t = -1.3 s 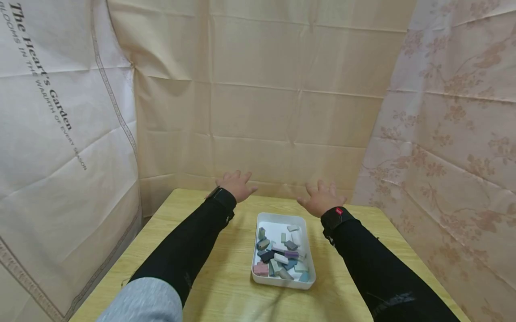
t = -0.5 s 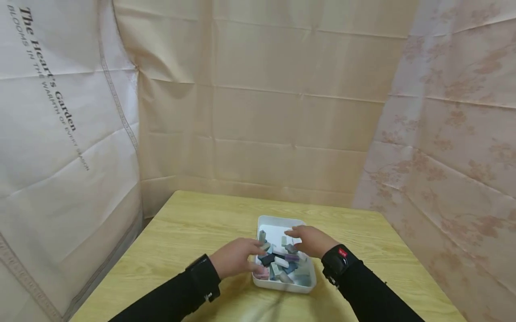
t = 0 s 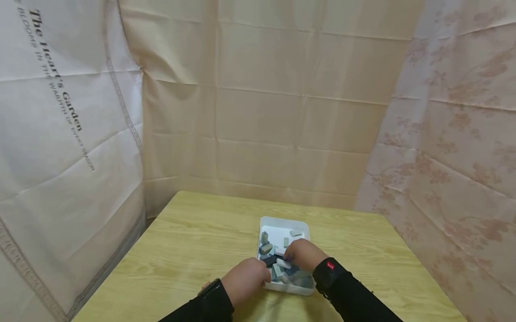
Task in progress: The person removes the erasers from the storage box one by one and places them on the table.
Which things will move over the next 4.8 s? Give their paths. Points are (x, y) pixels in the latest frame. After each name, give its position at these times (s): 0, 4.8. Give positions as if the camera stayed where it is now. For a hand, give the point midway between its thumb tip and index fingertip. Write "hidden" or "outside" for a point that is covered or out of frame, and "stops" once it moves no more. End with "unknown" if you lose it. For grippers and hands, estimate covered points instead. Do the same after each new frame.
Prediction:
right hand: (288, 260) (336, 255)

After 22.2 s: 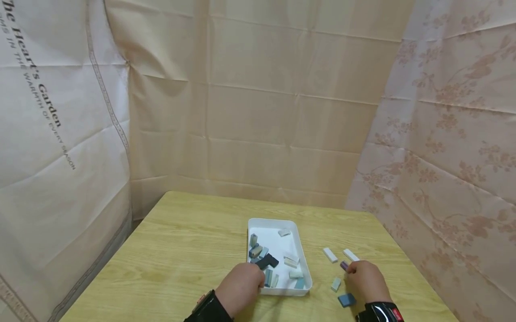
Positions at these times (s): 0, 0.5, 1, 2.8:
black eraser: (272, 260) (272, 260) (272, 260) (330, 259)
right hand: (347, 276) (345, 274) (283, 259) (328, 260)

